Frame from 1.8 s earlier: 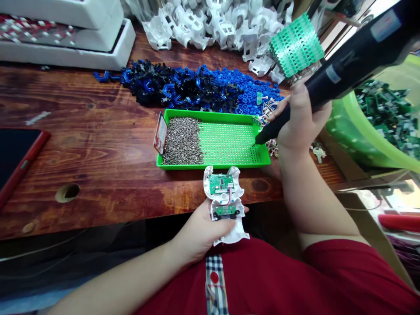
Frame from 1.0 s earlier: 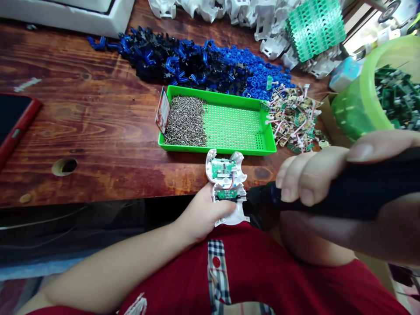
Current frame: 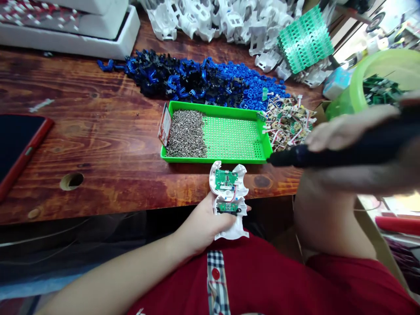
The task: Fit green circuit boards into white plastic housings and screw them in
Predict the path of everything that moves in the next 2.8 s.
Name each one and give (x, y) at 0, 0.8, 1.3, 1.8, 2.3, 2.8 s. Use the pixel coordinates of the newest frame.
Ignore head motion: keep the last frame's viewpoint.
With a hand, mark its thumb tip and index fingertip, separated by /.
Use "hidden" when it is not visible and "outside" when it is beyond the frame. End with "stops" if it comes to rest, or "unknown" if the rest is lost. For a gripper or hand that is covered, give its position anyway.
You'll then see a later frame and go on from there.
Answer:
black electric screwdriver: (351, 147) (338, 76) (323, 125) (292, 103) (304, 115) (346, 81)
right hand: outside/(417, 108) (299, 85)/(302, 86) unknown

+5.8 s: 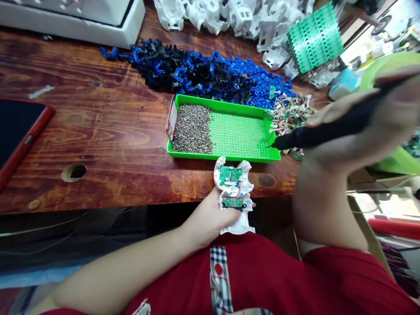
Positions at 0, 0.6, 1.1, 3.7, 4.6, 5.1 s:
black electric screwdriver: (343, 126) (358, 74) (357, 81) (385, 162) stops
white plastic housing with two circuit boards: (234, 194) (234, 195) (235, 194) (240, 210) (240, 207) (245, 207)
left hand: (246, 217)/(246, 188) (247, 219)/(245, 186) (247, 220)/(246, 187) (253, 236)/(250, 207) (245, 234)/(255, 206) (243, 237)/(251, 216)

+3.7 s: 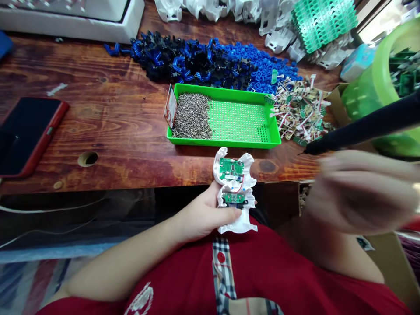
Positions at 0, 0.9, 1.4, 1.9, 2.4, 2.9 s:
white plastic housing with two circuit boards: (235, 191) (235, 187) (239, 187) (245, 195) (238, 186) (252, 188)
left hand: (246, 213)/(245, 188) (239, 212)/(250, 187) (238, 216)/(247, 197) (233, 224)/(245, 210) (233, 210)/(239, 185) (230, 210)/(249, 175)
right hand: (290, 175)/(288, 167) (251, 202)/(240, 199) (253, 199)/(246, 197) (263, 204)/(254, 206) (266, 193)/(266, 184) (275, 195)/(263, 161)

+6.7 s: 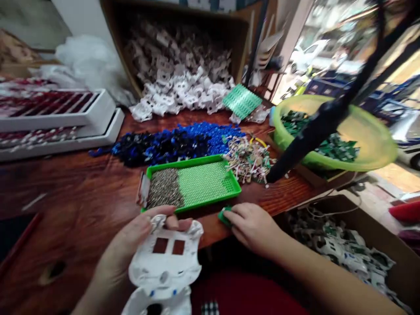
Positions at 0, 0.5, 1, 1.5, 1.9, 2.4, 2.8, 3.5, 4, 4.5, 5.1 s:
white plastic housing: (164, 276) (190, 277) (205, 290) (204, 292) (205, 285) (200, 265) (200, 257) (180, 254) (176, 260) (185, 253) (191, 255)
green circuit board: (225, 216) (225, 222) (201, 258) (200, 255) (200, 251) (198, 245) (198, 245) (180, 230) (175, 232) (182, 227) (187, 230)
small blue plastic part: hidden hidden hidden hidden hidden hidden hidden hidden hidden (185, 248) (188, 269)
left hand: (156, 214)/(164, 209) (168, 235)/(176, 225) (186, 243)/(194, 234) (189, 250)/(200, 234) (206, 266)/(203, 238) (203, 256)/(195, 232) (201, 256)/(197, 228) (184, 243)/(184, 233) (177, 272)/(182, 237) (193, 272)/(187, 230) (201, 268)/(194, 233)
right hand: (232, 228)/(225, 218) (235, 227)/(233, 228) (212, 271)/(207, 267) (210, 273)/(206, 269) (213, 268)/(203, 265) (213, 246)/(210, 231) (210, 247)/(219, 240) (215, 152)/(214, 150) (215, 154)/(217, 149) (192, 249)/(189, 243) (195, 271)/(191, 264)

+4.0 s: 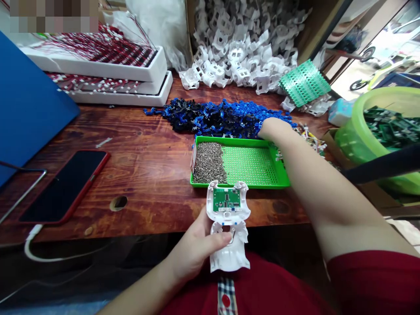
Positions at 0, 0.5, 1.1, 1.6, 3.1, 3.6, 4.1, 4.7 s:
white plastic housing: (228, 224) (235, 221) (240, 224) (234, 219) (245, 226) (246, 227) (245, 223) (243, 219)
green circuit board: (227, 199) (233, 196) (237, 201) (231, 197) (243, 204) (245, 204) (243, 201) (241, 197)
small blue plastic part: hidden (241, 217) (240, 236) (238, 229) (242, 232) (243, 234) (243, 229) (242, 224)
left hand: (233, 235)/(231, 205) (245, 240)/(235, 201) (251, 240)/(242, 206) (248, 238)/(237, 208) (254, 235)/(246, 208) (253, 237)/(247, 214) unknown
right hand: (262, 135)/(264, 130) (250, 221)/(243, 214) (250, 240)/(241, 232) (249, 237)/(245, 232) unknown

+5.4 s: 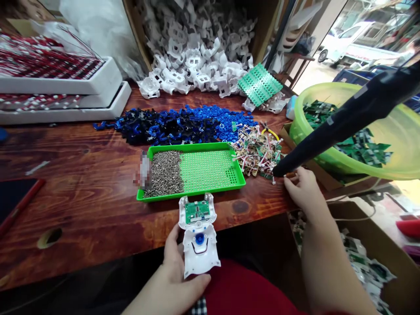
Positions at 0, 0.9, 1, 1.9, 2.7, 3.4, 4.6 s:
white plastic housing: (199, 234) (198, 231) (199, 232) (200, 232) (200, 232) (209, 236) (210, 246)
small blue plastic part: (199, 237) (197, 236) (198, 237) (199, 235) (200, 235) hidden (210, 235)
small circuit board with wires: hidden (311, 173) (303, 169) (291, 176) (305, 175) (297, 175) (310, 196)
left hand: (213, 265)/(179, 224) (178, 248)/(187, 207) (189, 240)/(197, 207) (181, 237)/(191, 215) (184, 235)/(195, 215) (211, 234)/(226, 217) (300, 197)/(291, 210)
right hand: (285, 179)/(285, 170) (317, 180)/(325, 181) (305, 171)/(311, 172) (298, 168)/(299, 164) (304, 172)/(301, 168) (301, 179)/(298, 173) (316, 194)/(307, 186)

